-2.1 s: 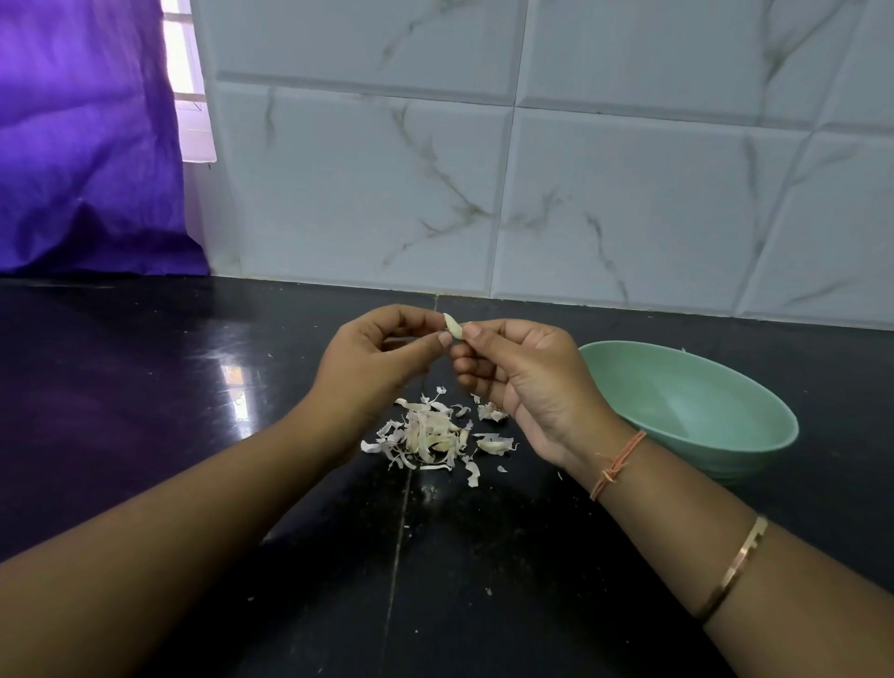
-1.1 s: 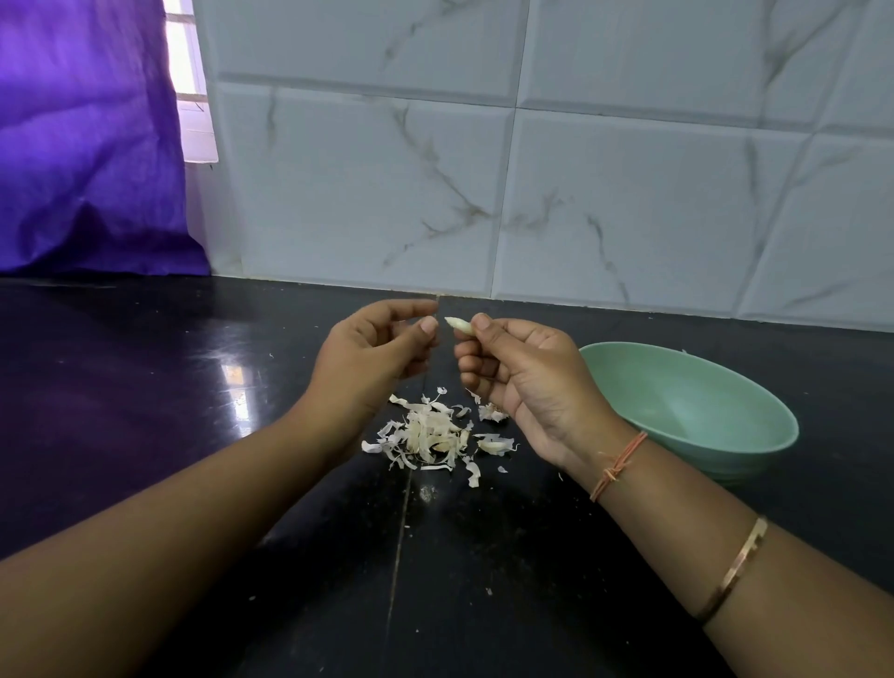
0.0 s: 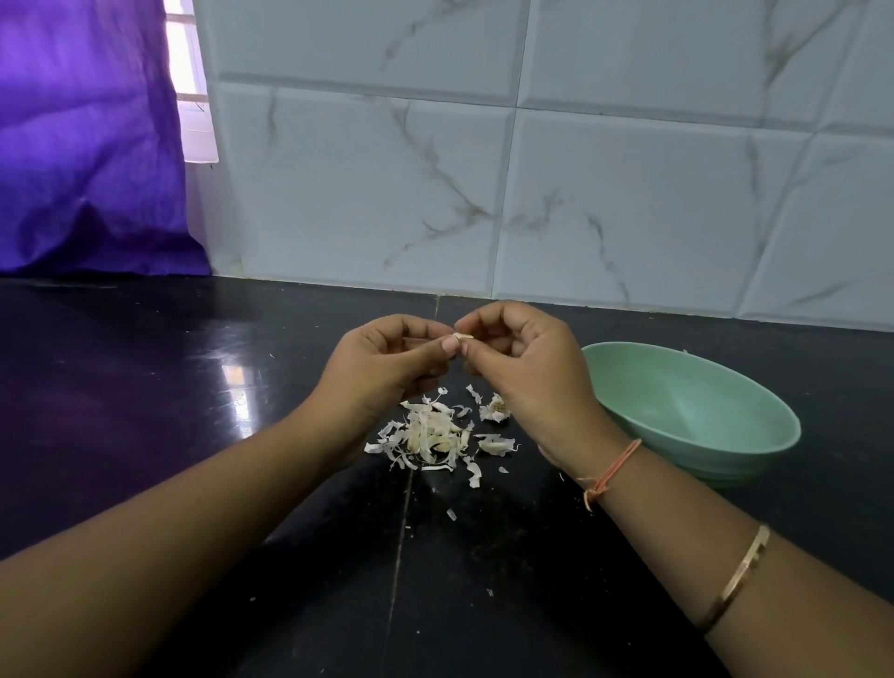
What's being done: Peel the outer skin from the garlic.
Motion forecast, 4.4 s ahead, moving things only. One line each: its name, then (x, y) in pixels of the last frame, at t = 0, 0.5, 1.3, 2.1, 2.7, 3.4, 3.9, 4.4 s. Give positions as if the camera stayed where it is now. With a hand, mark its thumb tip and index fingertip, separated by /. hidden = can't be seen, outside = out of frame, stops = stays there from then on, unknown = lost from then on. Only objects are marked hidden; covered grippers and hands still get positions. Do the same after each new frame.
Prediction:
pale garlic clove: (496, 446) (496, 446) (496, 446) (454, 381) (460, 340) (462, 342) (468, 350) (458, 343)
left hand: (461, 343)/(455, 337) (455, 353)/(456, 357) (436, 330)/(447, 351) (432, 332)/(441, 348) (456, 349)/(462, 351) (454, 348)/(460, 349) (460, 356)/(464, 355) (455, 344)/(452, 348)
right hand: (455, 341)/(455, 331) (587, 296)/(573, 292) (467, 340)/(461, 342) (456, 383)/(434, 356) (465, 331)/(462, 338) (470, 321)/(458, 343) (475, 327)/(467, 347) (465, 339)/(465, 353)

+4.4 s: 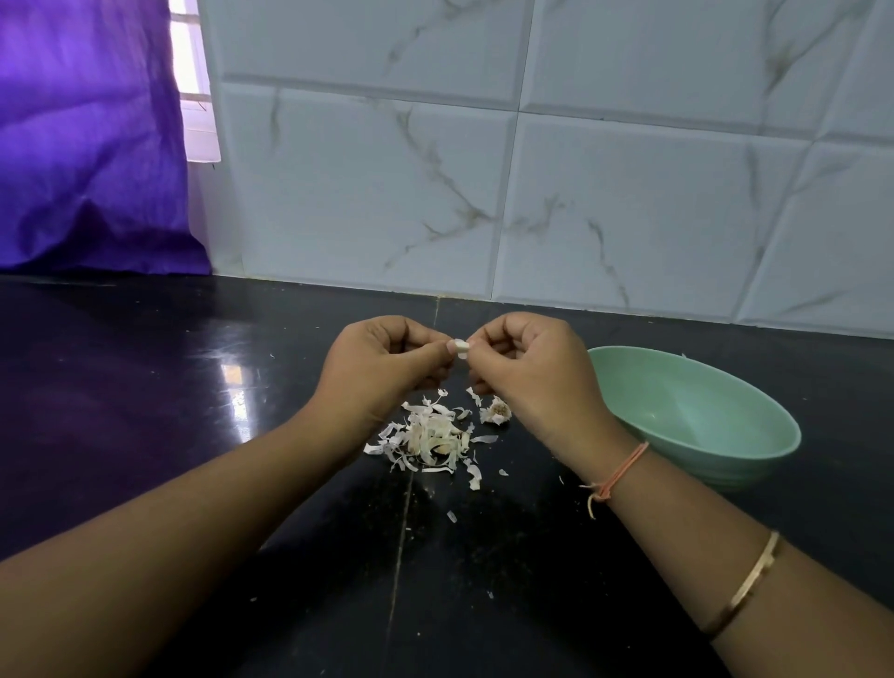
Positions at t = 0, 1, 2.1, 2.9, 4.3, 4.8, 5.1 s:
pale garlic clove: (461, 345) (453, 337) (458, 340) (444, 338) (460, 354) (441, 333) (442, 332)
left hand: (457, 346)/(454, 350) (439, 330)/(451, 331) (445, 338)/(453, 336) (434, 331)/(440, 338) (463, 358)/(460, 374) (448, 338)/(450, 348) (443, 345)/(446, 337)

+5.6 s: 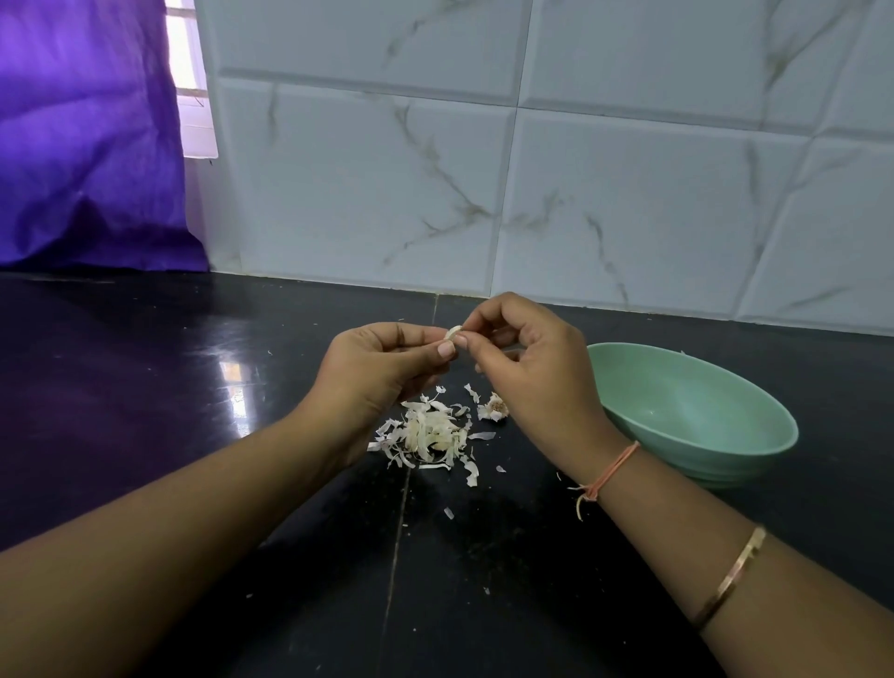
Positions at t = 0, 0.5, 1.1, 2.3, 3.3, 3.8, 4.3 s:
left hand: (457, 349)/(458, 341) (461, 347)/(461, 341) (458, 346)/(461, 345) (462, 355)/(465, 363) (448, 330)/(453, 353) (439, 329)/(434, 341) (456, 344)/(460, 351)
right hand: (459, 334)/(465, 334) (461, 329)/(467, 330) (459, 341)/(467, 348) (468, 327)/(460, 342) (456, 328)/(455, 345) (445, 347)/(447, 337) (454, 343)/(468, 318)

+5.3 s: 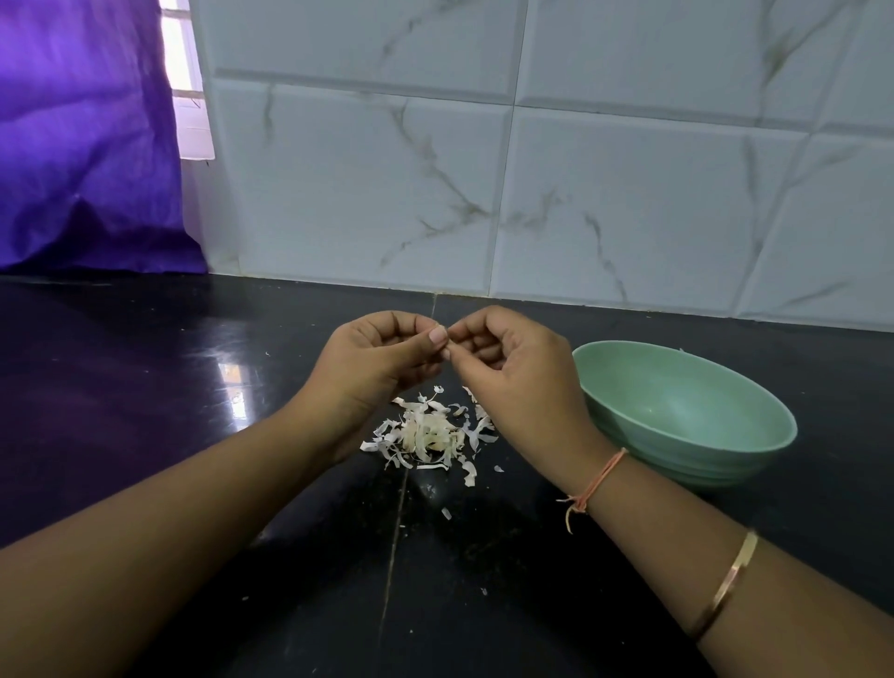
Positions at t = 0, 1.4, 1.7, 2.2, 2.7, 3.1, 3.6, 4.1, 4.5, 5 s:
pale garlic clove: (447, 343) (450, 327) (453, 322) (453, 332) hidden hidden hidden hidden hidden hidden
left hand: (444, 336)/(447, 336) (440, 328)/(453, 337) (429, 333)/(433, 320) (445, 337)/(453, 344) (443, 338)/(444, 354) (440, 352)/(444, 348) (410, 354)/(431, 350) stops
right hand: (443, 343)/(444, 340) (450, 334)/(454, 338) (458, 322)/(455, 333) (465, 315)/(462, 350) (587, 305)/(596, 319) (615, 328)/(603, 334) (396, 437)/(412, 411) (477, 378)/(454, 375) (462, 402)/(435, 394) (448, 411)/(439, 412)

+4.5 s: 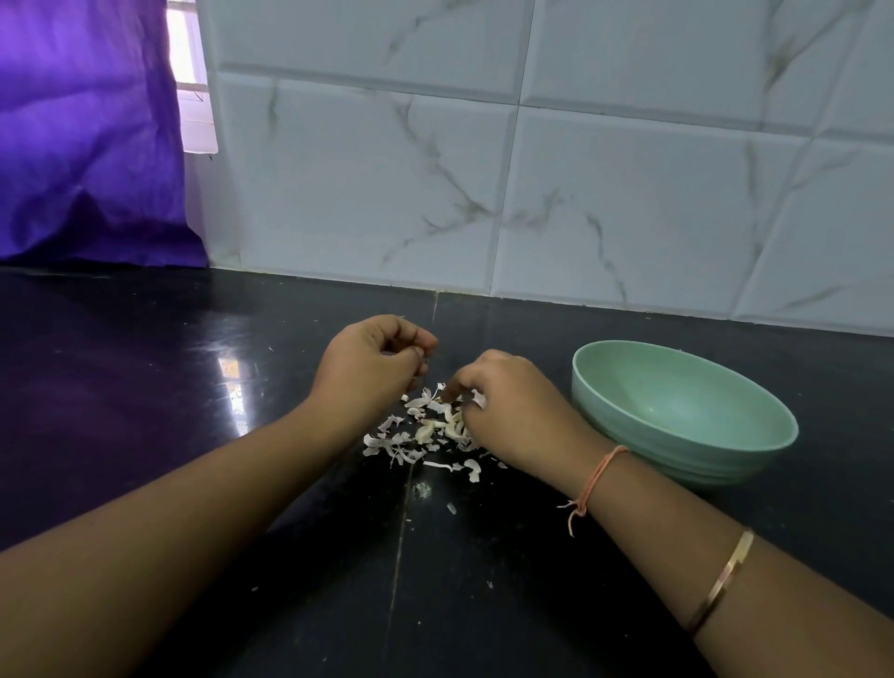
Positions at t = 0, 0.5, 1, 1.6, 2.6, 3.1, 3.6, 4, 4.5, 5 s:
small garlic clove: hidden (459, 419) (452, 372) (453, 345) (426, 333) (454, 337) (460, 341) (463, 337) (444, 325) (464, 334)
left hand: (412, 349)/(435, 346) (416, 351)/(437, 347) (453, 378)/(462, 349) (460, 357)/(458, 345) (436, 339)/(440, 328) (451, 348)/(463, 336) (459, 352)/(460, 335) (462, 350)/(469, 340) (444, 338)/(455, 324) (463, 345)/(468, 338)
right hand: (466, 398)/(439, 390) (453, 407)/(443, 409) (449, 370)/(448, 368) (476, 323)/(458, 338) (470, 338)/(463, 341) (472, 329)/(464, 335) (460, 345)/(459, 352) (462, 345)/(466, 347) (477, 353)/(474, 371) (465, 329)/(464, 333)

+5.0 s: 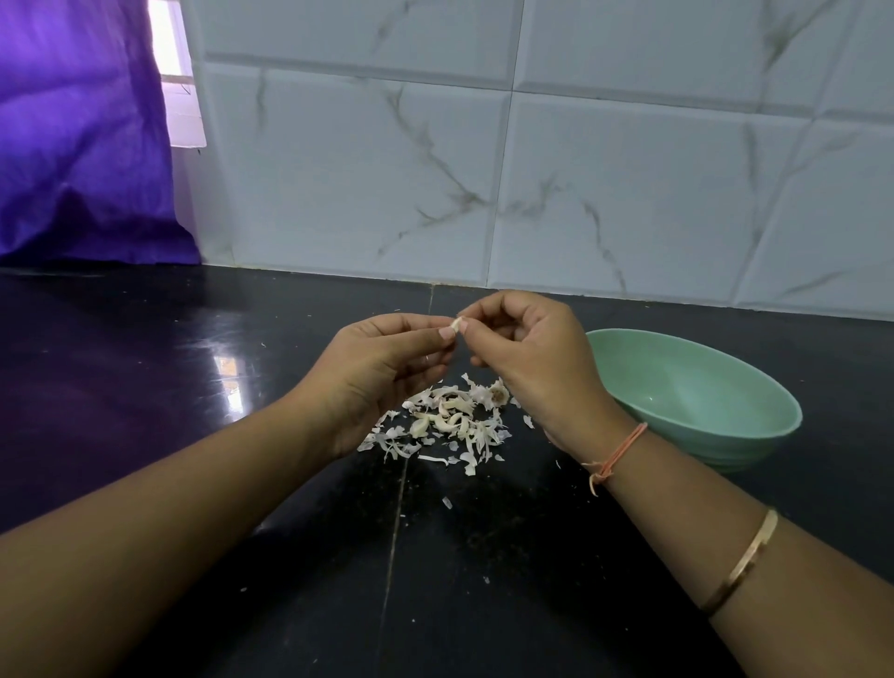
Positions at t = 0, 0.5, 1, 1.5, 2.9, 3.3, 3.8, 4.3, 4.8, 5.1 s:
left hand: (456, 336)/(462, 328) (448, 332)/(451, 317) (445, 324)/(451, 314) (439, 320)/(444, 314) (436, 321)/(432, 331) (446, 337)/(446, 339) (451, 333)/(460, 337) (445, 328)/(452, 331) (444, 323)/(455, 332) (440, 324)/(451, 342)

